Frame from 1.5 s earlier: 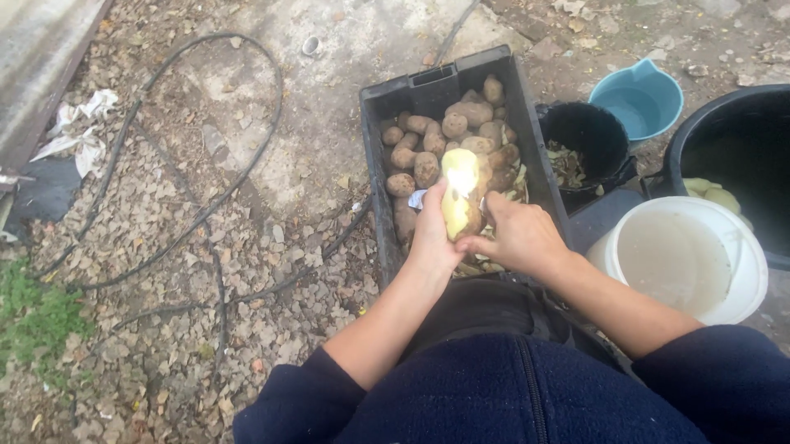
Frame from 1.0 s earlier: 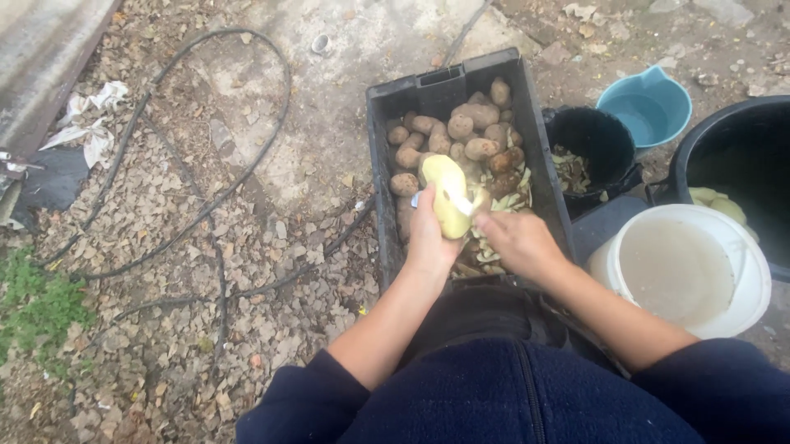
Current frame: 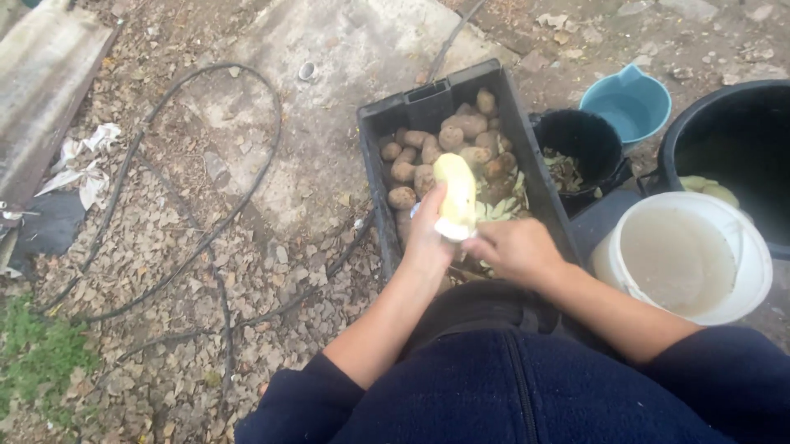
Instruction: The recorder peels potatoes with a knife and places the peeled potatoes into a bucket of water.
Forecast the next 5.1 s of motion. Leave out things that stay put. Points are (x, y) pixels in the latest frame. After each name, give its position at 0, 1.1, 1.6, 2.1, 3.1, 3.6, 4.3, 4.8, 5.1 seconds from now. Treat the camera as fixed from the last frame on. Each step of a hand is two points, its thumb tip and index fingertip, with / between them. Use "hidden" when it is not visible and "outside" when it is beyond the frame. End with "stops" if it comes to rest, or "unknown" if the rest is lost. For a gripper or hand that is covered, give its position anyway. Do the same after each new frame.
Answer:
small knife with dark blue handle: (473, 234) (487, 167) (460, 218) (483, 166) (496, 170) (497, 179) (494, 170) (482, 190) (466, 212)
long potato: (454, 195) (455, 199) (448, 195) (451, 200) (452, 207) (451, 220) (454, 206) stops
left hand: (442, 184)/(446, 184) (440, 176)/(456, 185) (427, 173)/(449, 178) (433, 177)/(451, 184) (436, 188)/(446, 185) (442, 197)/(457, 194) (434, 188)/(450, 195) stops
right hand: (468, 242)/(491, 243) (457, 228)/(495, 197) (450, 235)/(480, 232) (461, 225)/(492, 190) (482, 210)/(511, 196) (483, 212)/(530, 188) (459, 217)/(499, 195) (455, 231)/(492, 218) (461, 224)/(483, 235)

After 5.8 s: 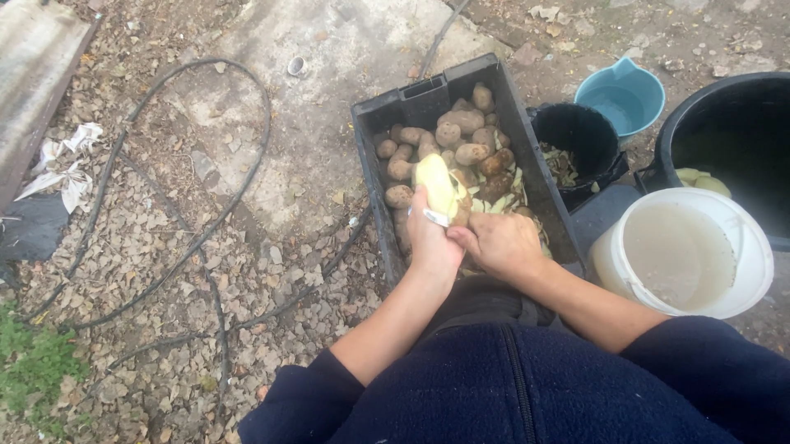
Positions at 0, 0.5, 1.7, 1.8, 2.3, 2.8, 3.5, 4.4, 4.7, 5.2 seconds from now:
small knife with dark blue handle: (449, 223) (472, 199) (470, 183) (468, 190) (484, 211) (466, 221) (492, 161) (467, 214) (488, 190) (474, 206)
long potato: (439, 192) (441, 192) (456, 193) (457, 191) (449, 192) (449, 191) (453, 216) (459, 205) (464, 207) (454, 204)
left hand: (421, 180)/(435, 180) (422, 179)/(432, 180) (437, 183)/(450, 187) (437, 183)/(449, 187) (430, 184)/(443, 180) (423, 189)/(443, 183) (436, 203)/(444, 184) (437, 194)/(442, 181) (445, 194)/(447, 180) (432, 188)/(439, 180)
right hand: (454, 232)/(481, 239) (452, 239)/(488, 219) (453, 252)/(488, 208) (452, 249)/(491, 215) (464, 240)/(496, 231) (462, 231)/(491, 232) (476, 209)/(510, 191) (458, 235)/(490, 231) (467, 236)/(496, 216) (474, 224)/(496, 231)

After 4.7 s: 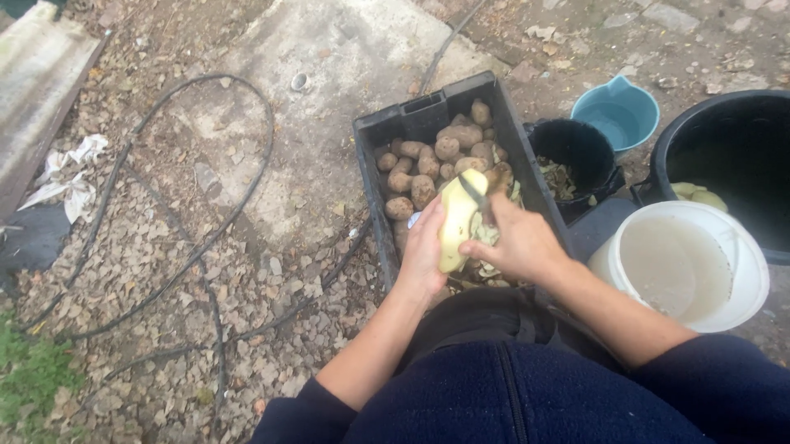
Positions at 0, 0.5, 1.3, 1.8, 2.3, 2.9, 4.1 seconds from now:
small knife with dark blue handle: (483, 202) (469, 218) (446, 244) (475, 215) (578, 203) hidden (629, 336)
long potato: (459, 220) (450, 216) (447, 217) (440, 235) (437, 237) (482, 267) (604, 267)
left hand: (440, 207)/(443, 193) (428, 201)/(435, 193) (431, 197)/(447, 201) (423, 218)/(433, 222) (421, 219)/(431, 223) (461, 241)/(470, 244) (565, 253)/(561, 240)
right hand: (462, 248)/(490, 228) (470, 236)/(491, 243) (451, 252)/(479, 261) (483, 225)/(481, 239) (562, 232)/(589, 173) (505, 252)/(498, 230) (635, 276)/(644, 265)

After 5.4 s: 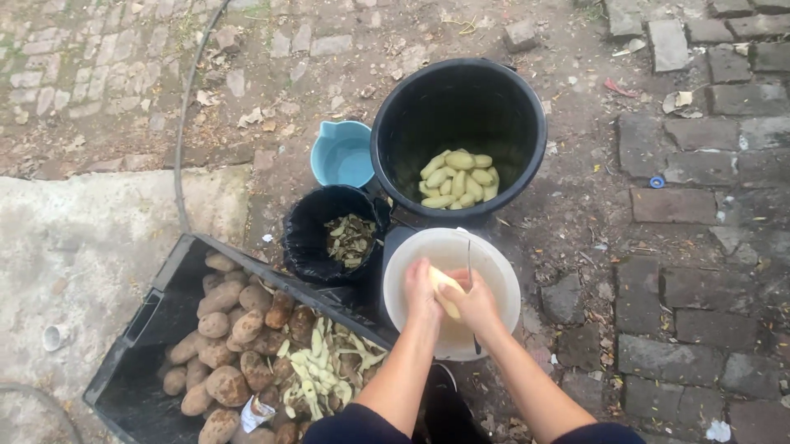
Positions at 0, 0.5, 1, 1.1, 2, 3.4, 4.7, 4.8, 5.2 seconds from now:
small knife with dark blue handle: (473, 302) (461, 316) (479, 326) (482, 306) (394, 362) outside outside outside outside
long potato: (444, 290) (437, 267) (455, 269) (462, 235) hidden hidden hidden hidden hidden
left hand: (425, 260)/(419, 261) (434, 279)/(424, 266) (427, 349)/(429, 327) (415, 361)/(418, 339) outside outside outside outside outside
right hand: (441, 286)/(452, 278) (448, 277)/(457, 274) (483, 287)/(475, 290) (484, 265)/(464, 267) (372, 353)/(370, 354) outside outside outside outside

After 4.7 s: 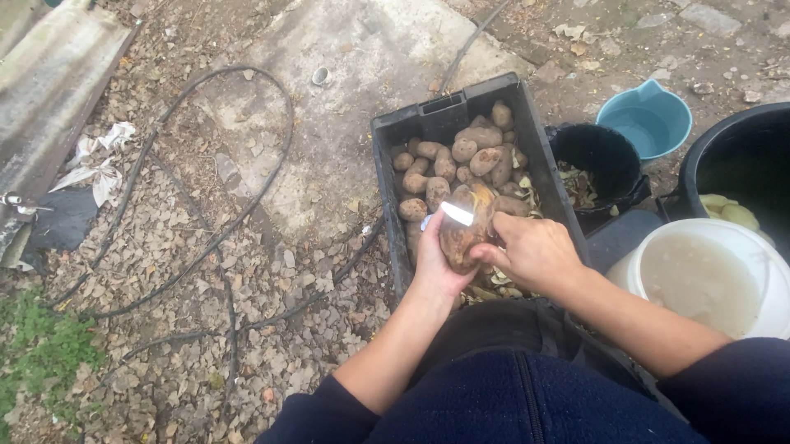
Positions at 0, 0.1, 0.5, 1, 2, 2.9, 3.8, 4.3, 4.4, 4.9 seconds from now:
small knife with dark blue handle: (474, 222) (473, 220) (466, 231) (486, 217) (477, 225) (481, 202) (487, 194) (473, 219) (472, 220) (496, 199)
left hand: (444, 198)/(467, 204) (441, 198)/(460, 202) (433, 201)/(447, 206) (429, 202)/(443, 209) (438, 203)/(463, 201) (443, 205)/(462, 207) (446, 199)/(467, 202) (439, 197)/(455, 199) (438, 198)/(454, 199) (445, 206)/(469, 208)
right hand: (472, 250)/(507, 240) (471, 251)/(503, 241) (463, 265)/(501, 248) (469, 263)/(503, 238) (465, 272)/(498, 243) (469, 239)/(504, 231) (463, 256)/(504, 222) (462, 254)/(496, 242) (459, 260)/(495, 245) (481, 247)/(510, 223)

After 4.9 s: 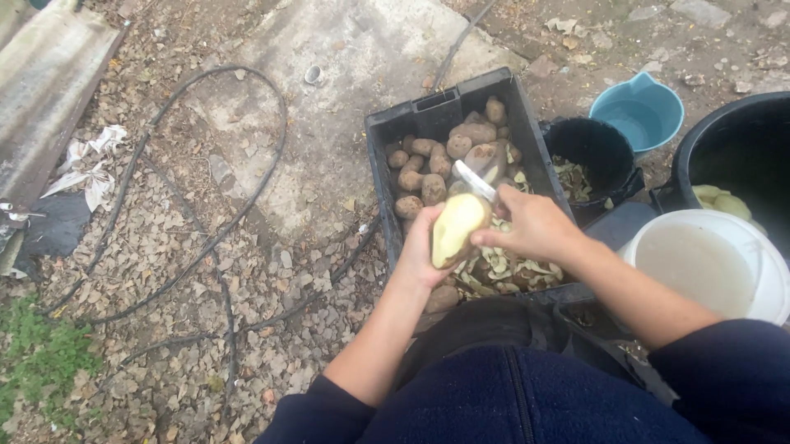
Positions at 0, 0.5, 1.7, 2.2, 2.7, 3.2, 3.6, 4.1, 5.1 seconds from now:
small knife with dark blue handle: (489, 192) (484, 209) (494, 201) (473, 222) (495, 195) (482, 201) (461, 246) (490, 192) (474, 222)
oval dark brown potato: (459, 229) (460, 229) (463, 216) (460, 213) (467, 226) (466, 219) (458, 214) (463, 230) (467, 218)
left hand: (438, 201)/(462, 203) (442, 202)/(472, 203) (439, 192)/(450, 191) (439, 192)/(443, 187) (449, 198)/(461, 197) (448, 192)/(463, 195) (436, 198)/(449, 196) (444, 203)/(462, 204) (444, 188)/(465, 193)
right hand: (475, 241)/(503, 217) (472, 240)/(514, 223) (474, 242)/(503, 227) (466, 245)/(499, 240) (477, 235)/(505, 222) (464, 253)/(504, 230) (464, 251)/(486, 256) (471, 239)/(503, 217) (465, 258)/(504, 239)

